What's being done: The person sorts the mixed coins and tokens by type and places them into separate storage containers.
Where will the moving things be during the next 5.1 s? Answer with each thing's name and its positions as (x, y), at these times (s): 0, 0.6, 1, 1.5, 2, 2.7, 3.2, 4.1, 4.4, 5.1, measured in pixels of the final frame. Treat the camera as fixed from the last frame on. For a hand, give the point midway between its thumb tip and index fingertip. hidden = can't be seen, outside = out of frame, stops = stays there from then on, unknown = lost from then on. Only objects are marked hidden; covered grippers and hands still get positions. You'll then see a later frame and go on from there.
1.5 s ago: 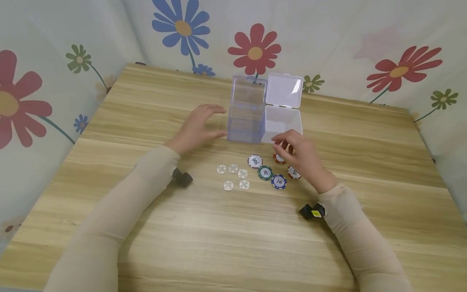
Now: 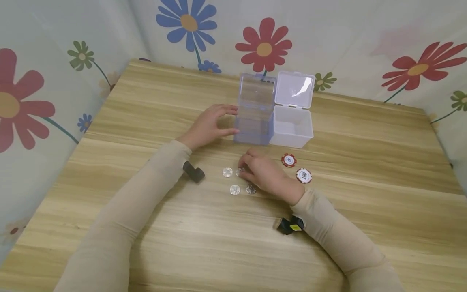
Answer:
silver coin: (239, 172) (240, 172) (240, 171) (242, 156) (246, 135) (244, 127) (243, 131) (244, 136) stops
right hand: (235, 170) (236, 171) (236, 169) (240, 156) (245, 134) (242, 126) (241, 130) (242, 132) (241, 129) (238, 129)

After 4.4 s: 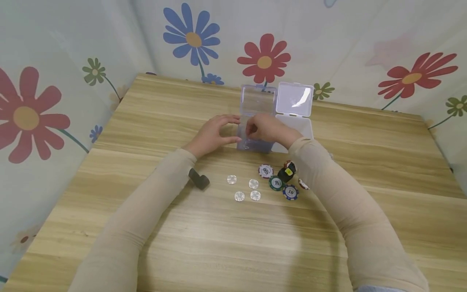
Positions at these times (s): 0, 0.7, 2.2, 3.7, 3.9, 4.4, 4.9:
right hand: (244, 137) (241, 137) (232, 173) (229, 176) (229, 176) (228, 178) (233, 172)

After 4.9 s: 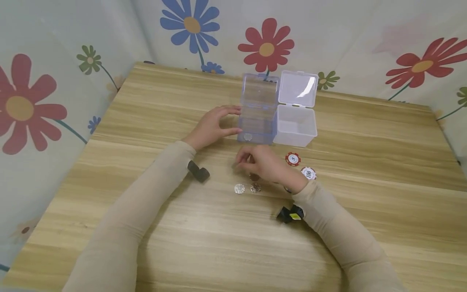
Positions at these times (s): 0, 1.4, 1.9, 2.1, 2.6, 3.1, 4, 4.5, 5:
silver coin: (235, 167) (248, 125) (248, 122) (247, 123) (247, 127) stops
right hand: (233, 165) (247, 125) (246, 122) (245, 123) (244, 126) (246, 126) (246, 122) (247, 124) (247, 134)

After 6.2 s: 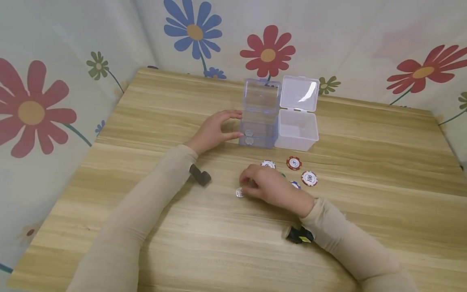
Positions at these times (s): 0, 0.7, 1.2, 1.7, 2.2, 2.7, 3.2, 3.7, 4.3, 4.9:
silver coin: (240, 192) (240, 193) (241, 193) (242, 192) (240, 193) (244, 181) (251, 158) (255, 138) (257, 131) (255, 133)
right hand: (237, 185) (235, 191) (236, 191) (237, 191) (236, 192) (242, 177) (248, 157) (253, 138) (255, 130) (252, 133)

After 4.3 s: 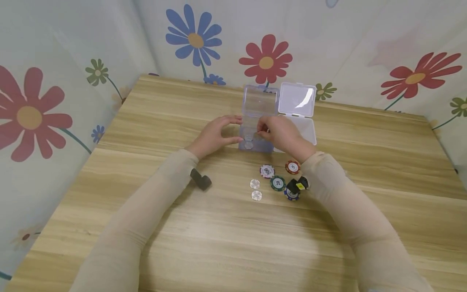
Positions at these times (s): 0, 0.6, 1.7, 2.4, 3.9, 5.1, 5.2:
right hand: (254, 134) (251, 137) (251, 139) (250, 135) (251, 164) (249, 182) (249, 182)

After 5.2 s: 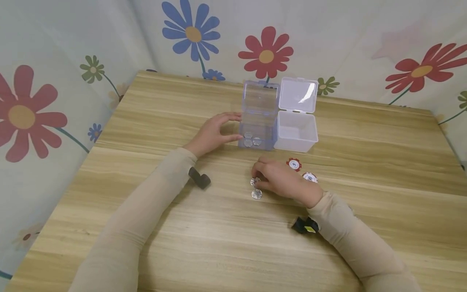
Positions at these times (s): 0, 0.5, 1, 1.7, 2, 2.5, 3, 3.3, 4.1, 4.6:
silver coin: (255, 182) (256, 181) (256, 182) (259, 164) (260, 151) (259, 133) (256, 130) (254, 131) (256, 134) (256, 135)
right hand: (249, 180) (251, 179) (251, 181) (255, 163) (256, 152) (256, 133) (253, 128) (251, 129) stops

